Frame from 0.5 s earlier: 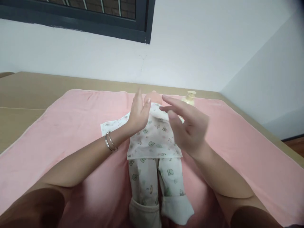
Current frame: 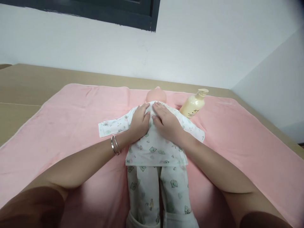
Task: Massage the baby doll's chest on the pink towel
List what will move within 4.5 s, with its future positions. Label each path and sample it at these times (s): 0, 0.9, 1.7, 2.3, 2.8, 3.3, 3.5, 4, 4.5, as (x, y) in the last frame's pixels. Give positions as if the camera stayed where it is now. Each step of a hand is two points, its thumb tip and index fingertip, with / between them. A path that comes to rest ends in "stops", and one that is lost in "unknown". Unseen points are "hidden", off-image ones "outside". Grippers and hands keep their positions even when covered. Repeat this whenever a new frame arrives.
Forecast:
left hand: (149, 112)/(152, 105) (148, 114)/(152, 109) (152, 117)/(153, 108) (154, 115)/(152, 107) (155, 119)/(154, 109) (155, 117)/(152, 108) (156, 120)/(155, 110) stops
right hand: (156, 115)/(153, 105) (155, 127)/(151, 114) (158, 117)/(158, 106) (159, 116)/(161, 106) (159, 115)/(163, 106) (160, 117)/(164, 110) (162, 114)/(160, 111) (161, 116)/(160, 111) (160, 117)/(162, 109)

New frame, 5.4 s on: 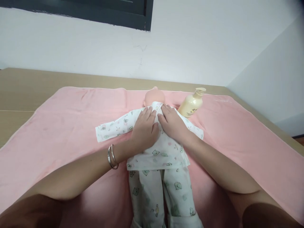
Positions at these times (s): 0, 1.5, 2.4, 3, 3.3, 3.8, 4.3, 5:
baby doll in white patterned pajamas: (157, 142) (156, 142) (157, 142) (156, 141) (157, 142) (156, 142) (157, 142) (167, 142)
left hand: (154, 121)/(155, 111) (152, 114)/(153, 108) (154, 120)/(156, 114) (151, 119)/(150, 108) (149, 119)/(150, 109) (149, 119)/(147, 109) (150, 118)/(148, 108) (193, 105)/(194, 97)
right hand: (159, 115)/(157, 109) (159, 122)/(159, 111) (160, 116)/(160, 110) (161, 113)/(157, 107) (159, 114)/(157, 101) (156, 118)/(156, 105) (154, 121)/(155, 110) (206, 77)/(204, 67)

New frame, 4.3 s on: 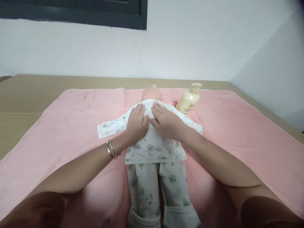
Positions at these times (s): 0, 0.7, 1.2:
baby doll in white patterned pajamas: (153, 138) (162, 138) (162, 138)
left hand: (146, 116)/(145, 106) (185, 101)/(187, 93) (184, 74)/(189, 78)
right hand: (150, 118)/(151, 108) (197, 73)/(196, 63) (183, 83)/(184, 80)

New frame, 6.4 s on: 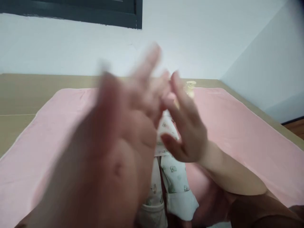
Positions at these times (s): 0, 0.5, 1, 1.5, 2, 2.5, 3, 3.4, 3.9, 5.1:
baby doll in white patterned pajamas: (164, 133) (153, 133) (155, 136) (155, 136) (154, 137) stops

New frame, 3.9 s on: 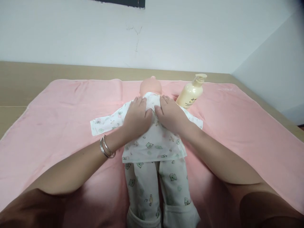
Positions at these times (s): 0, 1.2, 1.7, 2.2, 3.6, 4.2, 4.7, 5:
right hand: (156, 107)/(158, 99) (156, 105)/(156, 97) (155, 105)/(156, 96) (152, 114)/(152, 101) (157, 106)/(155, 98) (154, 113)/(154, 99) (153, 111)/(153, 99) (154, 105)/(152, 95)

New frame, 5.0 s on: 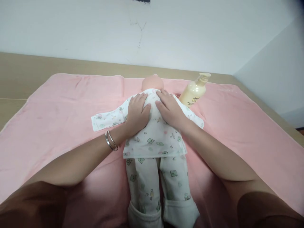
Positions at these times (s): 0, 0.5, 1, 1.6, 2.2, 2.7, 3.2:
left hand: (148, 104)/(149, 96) (147, 105)/(149, 97) (147, 105)/(149, 96) (146, 103)/(148, 95) (197, 53)/(202, 55) (184, 68)/(191, 67) (169, 75)/(176, 74)
right hand: (157, 102)/(155, 93) (152, 111)/(150, 98) (161, 103)/(158, 86) (157, 103)/(153, 91) (195, 69)/(204, 52) (192, 72)/(187, 72) (188, 73)/(189, 73)

